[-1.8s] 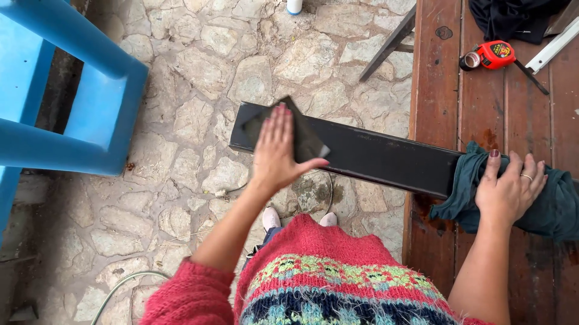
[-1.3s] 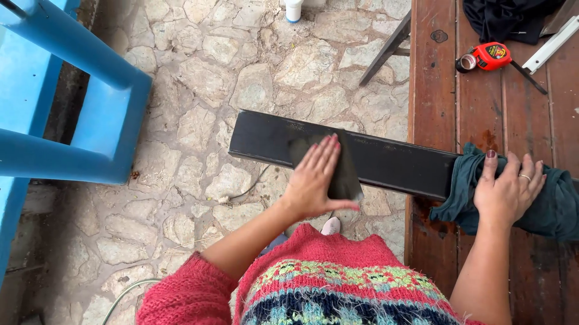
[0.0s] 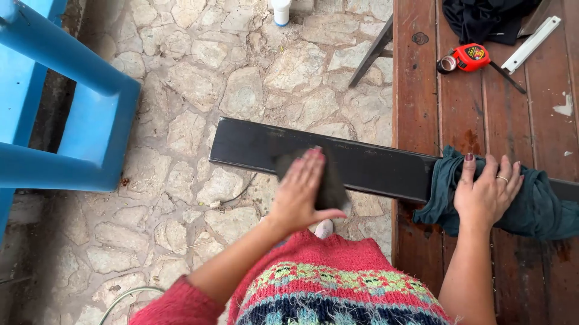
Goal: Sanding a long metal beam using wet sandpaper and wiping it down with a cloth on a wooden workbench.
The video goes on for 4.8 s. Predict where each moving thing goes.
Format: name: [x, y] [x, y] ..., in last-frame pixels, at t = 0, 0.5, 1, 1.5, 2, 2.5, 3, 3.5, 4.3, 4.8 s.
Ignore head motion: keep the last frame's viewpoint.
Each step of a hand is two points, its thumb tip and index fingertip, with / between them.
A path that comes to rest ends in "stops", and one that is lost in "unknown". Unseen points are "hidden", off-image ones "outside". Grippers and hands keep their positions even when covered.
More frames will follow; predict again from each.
dark sandpaper sheet: [313, 178] [268, 152] [303, 143] [379, 169] [385, 185] [403, 184] [329, 160] [301, 175] [288, 176] [257, 164]
left hand: [341, 210]/[315, 150] [318, 182]/[281, 131] [350, 180]/[316, 124] [404, 216]/[387, 148] [410, 240]/[406, 169] [430, 241]/[426, 170] [377, 205]/[349, 145] [352, 217]/[320, 157] [335, 206]/[296, 150] [303, 192]/[271, 141]
right hand: [472, 159]/[488, 157] [473, 157]/[490, 155] [471, 156]/[489, 154] [470, 156]/[490, 153] [471, 158]/[491, 155] [472, 158]/[491, 155] [471, 159]/[489, 155] [472, 157]/[488, 155] [471, 158]/[487, 155] [474, 159]/[519, 158]

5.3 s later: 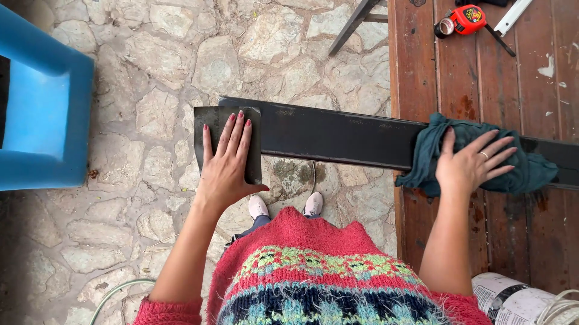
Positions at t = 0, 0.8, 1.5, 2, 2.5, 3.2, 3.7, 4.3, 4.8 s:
dark sandpaper sheet: [228, 144] [118, 170] [73, 214] [97, 180] [124, 141] [277, 133] [317, 130] [316, 126] [335, 127]
teal cloth: [472, 158] [305, 136] [219, 130] [117, 169] [416, 190] [410, 208] [413, 210] [517, 221] [550, 164]
left hand: [268, 190]/[250, 122] [85, 190]/[105, 176] [53, 248]/[34, 237] unknown
right hand: [451, 129]/[497, 131] [231, 139]/[263, 99] [163, 152]/[145, 128] [145, 112]/[121, 99] [475, 196]/[462, 167] [460, 196]/[443, 174] [456, 197]/[441, 173] outside/[578, 175] outside

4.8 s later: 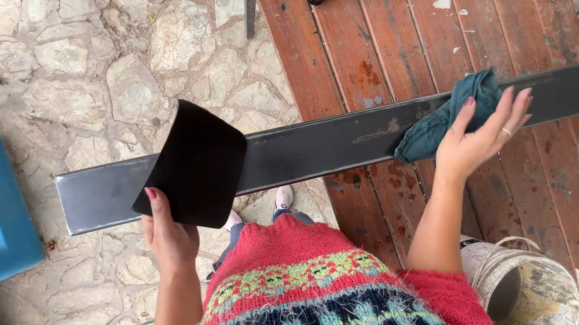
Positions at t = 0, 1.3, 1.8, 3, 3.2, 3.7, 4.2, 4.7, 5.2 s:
dark sandpaper sheet: [194, 167] outside [493, 286] outside [371, 156] [302, 149] [273, 161] [350, 149] [311, 177]
left hand: [150, 193]/[157, 184] [226, 237]/[226, 197] [262, 246]/[264, 208] [195, 262]/[167, 237] [105, 253]/[55, 247] [22, 178]/[67, 164] [38, 163]/[90, 158] [44, 165]/[92, 160] [53, 158]/[97, 156]
right hand: [478, 100]/[510, 89] outside [513, 293]/[509, 263] outside [408, 187]/[392, 164] [267, 123]/[328, 113] [230, 147]/[292, 127] [328, 111]/[386, 120] [276, 177]/[322, 145]

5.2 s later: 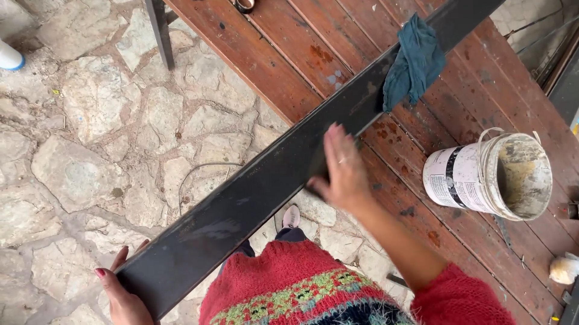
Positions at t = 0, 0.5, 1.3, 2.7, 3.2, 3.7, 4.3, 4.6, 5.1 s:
dark sandpaper sheet: [333, 162] [357, 144] [349, 142] [361, 109] [318, 167] [344, 149] [330, 158] [324, 162] [344, 152]
left hand: [96, 271]/[126, 248] [97, 274]/[128, 251] [91, 277]/[128, 252] stops
right hand: [305, 177]/[327, 132] [333, 158]/[355, 115] [315, 164]/[340, 112] [322, 108]/[361, 74] [284, 202]/[302, 138] [307, 179]/[339, 121] [287, 188]/[317, 125] [285, 190]/[314, 130] [300, 177]/[339, 122]

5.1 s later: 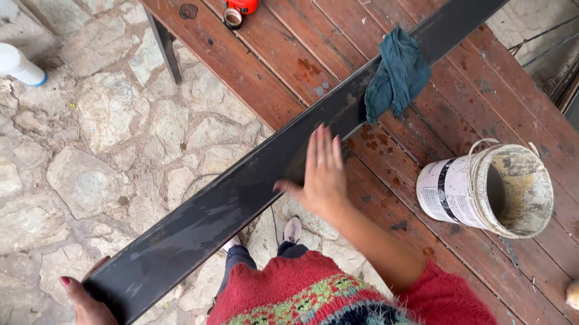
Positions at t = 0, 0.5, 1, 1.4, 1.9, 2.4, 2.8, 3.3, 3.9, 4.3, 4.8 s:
dark sandpaper sheet: [318, 162] [325, 161] [328, 133] [278, 176] [265, 184] [253, 194] [206, 256] [279, 197] [235, 237] [270, 208] [336, 134]
left hand: [61, 279]/[105, 258] [65, 280]/[108, 260] [60, 278]/[104, 264] [57, 279]/[104, 262] [56, 289]/[106, 265] [52, 290]/[100, 264] [51, 288]/[97, 263] [55, 287]/[100, 260] [59, 283]/[104, 258] [60, 283]/[97, 275] [58, 282]/[87, 285]
right hand: [275, 187]/[313, 132] [284, 189]/[317, 130] [280, 151]/[316, 105] [232, 212]/[259, 146] [221, 216]/[247, 157] [206, 225]/[239, 167] [168, 324]/[179, 230] [239, 233]/[267, 170] [200, 301]/[202, 218] [236, 254]/[250, 179] [298, 148]/[331, 106]

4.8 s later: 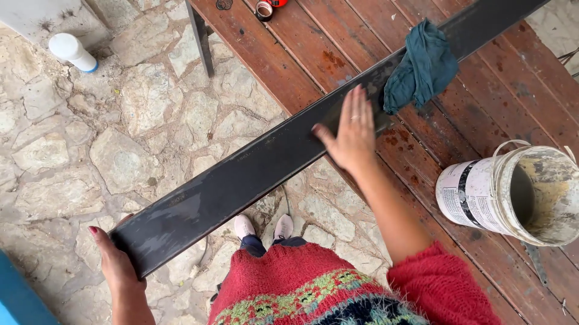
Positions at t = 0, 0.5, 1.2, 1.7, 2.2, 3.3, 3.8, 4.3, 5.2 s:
dark sandpaper sheet: [353, 119] [343, 114] [304, 147] [211, 217] [244, 184] [154, 268] [173, 236] [173, 249] [127, 274]
left hand: [92, 227]/[115, 238] [88, 230]/[126, 218] [84, 238]/[120, 221] [86, 241]/[114, 224] [92, 236]/[112, 221] [52, 252]/[105, 220] [60, 270]/[70, 237] [152, 293]/[98, 230] [147, 276]/[114, 229]
right hand: [314, 129]/[350, 91] [295, 116]/[340, 83] [260, 162]/[290, 116] [169, 267]/[181, 194] [199, 202]/[231, 153] outside/[124, 249] [133, 281]/[157, 206] [139, 298]/[155, 222] outside/[98, 254]

